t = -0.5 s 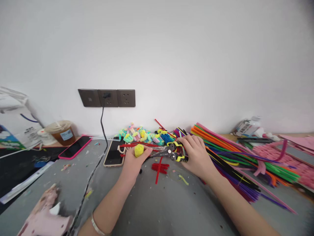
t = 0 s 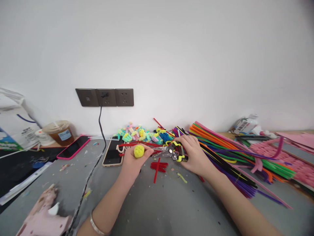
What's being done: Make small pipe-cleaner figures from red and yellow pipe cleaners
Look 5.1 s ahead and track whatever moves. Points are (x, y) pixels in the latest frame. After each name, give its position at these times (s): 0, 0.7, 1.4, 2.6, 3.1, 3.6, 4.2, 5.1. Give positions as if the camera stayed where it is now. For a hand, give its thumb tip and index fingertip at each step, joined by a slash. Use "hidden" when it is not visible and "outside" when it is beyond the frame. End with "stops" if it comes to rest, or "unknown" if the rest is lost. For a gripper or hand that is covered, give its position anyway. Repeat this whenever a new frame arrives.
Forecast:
black and yellow pliers: (175, 153) (180, 151) (180, 152) (172, 158) (172, 158) (177, 150) (172, 159) (171, 159)
yellow coiled pipe-cleaner figure: (139, 151) (136, 153) (149, 153) (144, 150) (144, 150) (145, 148) (144, 150) (142, 151)
left hand: (152, 150)/(149, 154) (149, 150)/(148, 158) (156, 154)/(153, 156) (145, 152)/(145, 147) (146, 152)/(145, 148) (150, 150)/(147, 148) (148, 153)/(148, 150) (147, 150)/(147, 150)
right hand: (181, 156)/(173, 144) (184, 157)/(176, 143) (183, 155)/(178, 145) (177, 163)/(170, 151) (176, 163)/(171, 155) (179, 157)/(175, 147) (175, 165)/(170, 153) (177, 165)/(173, 158)

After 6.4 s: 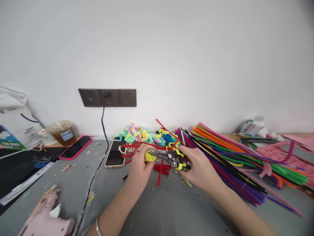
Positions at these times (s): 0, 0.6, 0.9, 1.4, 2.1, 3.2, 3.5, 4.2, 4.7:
black and yellow pliers: (177, 160) (178, 160) (183, 150) (182, 154) (178, 161) (181, 155) (181, 155) (177, 159) (179, 158)
yellow coiled pipe-cleaner figure: (150, 156) (150, 157) (151, 154) (151, 154) (151, 157) (149, 153) (148, 149) (149, 151) (150, 153)
left hand: (152, 157)/(156, 153) (153, 156)/(156, 153) (158, 155)/(153, 155) (160, 155)/(154, 155) (155, 158)/(154, 158) (156, 153)/(154, 156) (154, 149)/(154, 150) (156, 152)/(154, 150) (155, 152)/(154, 151)
right hand: (182, 165)/(176, 156) (184, 164)/(180, 156) (184, 154)/(183, 144) (182, 159)/(179, 147) (182, 166)/(176, 157) (182, 160)/(178, 149) (182, 160)/(178, 149) (180, 165)/(174, 150) (183, 164)/(176, 153)

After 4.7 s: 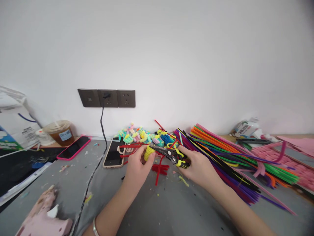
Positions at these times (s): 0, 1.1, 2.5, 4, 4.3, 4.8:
black and yellow pliers: (177, 158) (216, 203) (203, 189) stops
yellow coiled pipe-cleaner figure: (149, 153) (160, 160) (167, 175) (159, 174) (157, 172) (159, 174)
red pipe cleaner: (159, 166) (159, 166) hidden (204, 139) (204, 139) (206, 140)
left hand: (153, 153)/(153, 152) (168, 168)/(165, 157) (180, 185)/(168, 175) (178, 183)/(170, 173) (177, 174)/(170, 178) (176, 176)/(171, 181)
right hand: (180, 164)/(174, 153) (208, 207)/(210, 199) (164, 148)/(164, 155) (195, 131)/(188, 145) (194, 133)/(186, 147) (194, 134)/(191, 149)

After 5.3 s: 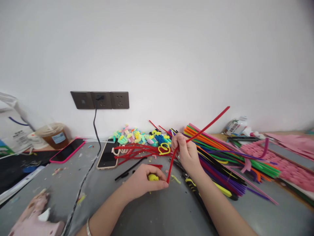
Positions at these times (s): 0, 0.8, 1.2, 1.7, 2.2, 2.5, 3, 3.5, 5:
yellow coiled pipe-cleaner figure: (153, 178) (139, 161) (141, 165) (144, 165) (149, 172) (141, 162) (134, 159) (141, 165) (143, 166)
red pipe cleaner: (188, 140) (208, 168) (186, 149) (200, 146) (168, 132) (207, 148) (193, 175) (179, 142) (171, 132)
left hand: (170, 186)/(164, 186) (146, 152)/(144, 154) (147, 150)/(149, 156) (159, 161)/(159, 170) (165, 177)/(161, 180) (156, 159)/(152, 165) (144, 150)/(143, 154) (147, 149)/(149, 161) (153, 154)/(156, 163)
right hand: (179, 135)/(175, 149) (153, 159)/(161, 161) (162, 146)/(163, 150) (161, 153)/(163, 156) (159, 153)/(163, 159) (162, 148)/(167, 153) (148, 162)/(154, 167) (159, 152)/(163, 157) (164, 148)/(168, 157)

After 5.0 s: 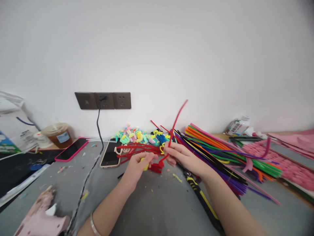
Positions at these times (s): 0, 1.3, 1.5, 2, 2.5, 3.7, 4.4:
yellow coiled pipe-cleaner figure: (145, 164) (141, 160) (144, 163) (147, 164) (141, 159) (150, 170) (139, 159)
red pipe cleaner: (172, 131) (190, 156) (179, 143) (173, 134) (188, 149) (161, 140) (190, 158)
left hand: (155, 152)/(158, 161) (149, 149)/(147, 158) (152, 151)/(152, 161) (163, 164)/(158, 171) (153, 154)/(147, 164) (168, 172)/(160, 178) (151, 152)/(148, 161)
right hand: (166, 147)/(169, 156) (159, 151)/(162, 155) (162, 150)/(163, 154) (163, 152)/(163, 156) (162, 152)/(166, 156) (160, 152)/(163, 163) (158, 158)/(163, 164)

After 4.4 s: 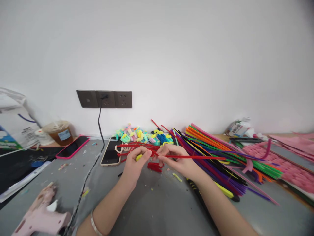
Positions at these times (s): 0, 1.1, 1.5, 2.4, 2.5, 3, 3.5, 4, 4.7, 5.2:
yellow coiled pipe-cleaner figure: (140, 157) (144, 160) (143, 161) (144, 160) (143, 159) (141, 158) (143, 159) (145, 160) (146, 163) (141, 157)
red pipe cleaner: (190, 157) (201, 187) (200, 196) (191, 189) (191, 188) (184, 200) (174, 181) (176, 185) (179, 191) (179, 191)
red pipe cleaner: (158, 126) (158, 126) (158, 126) (158, 126) (158, 126) (158, 126) (154, 123) (191, 73) (153, 132) (155, 132)
left hand: (152, 151)/(149, 160) (158, 156)/(153, 165) (155, 156)/(153, 162) (158, 160)/(157, 160) (158, 159)/(156, 162) (157, 156)/(156, 160) (156, 156)/(154, 161) (158, 159)/(156, 164) (163, 162)/(158, 169) (155, 154)/(153, 159)
right hand: (158, 156)/(163, 163) (155, 162)/(162, 162) (153, 166)/(162, 164) (155, 162)/(168, 170) (157, 159)/(167, 169) (159, 152)/(159, 162) (153, 123)/(153, 124) (226, 57)/(223, 59) (159, 141)/(161, 151) (153, 157)/(157, 162)

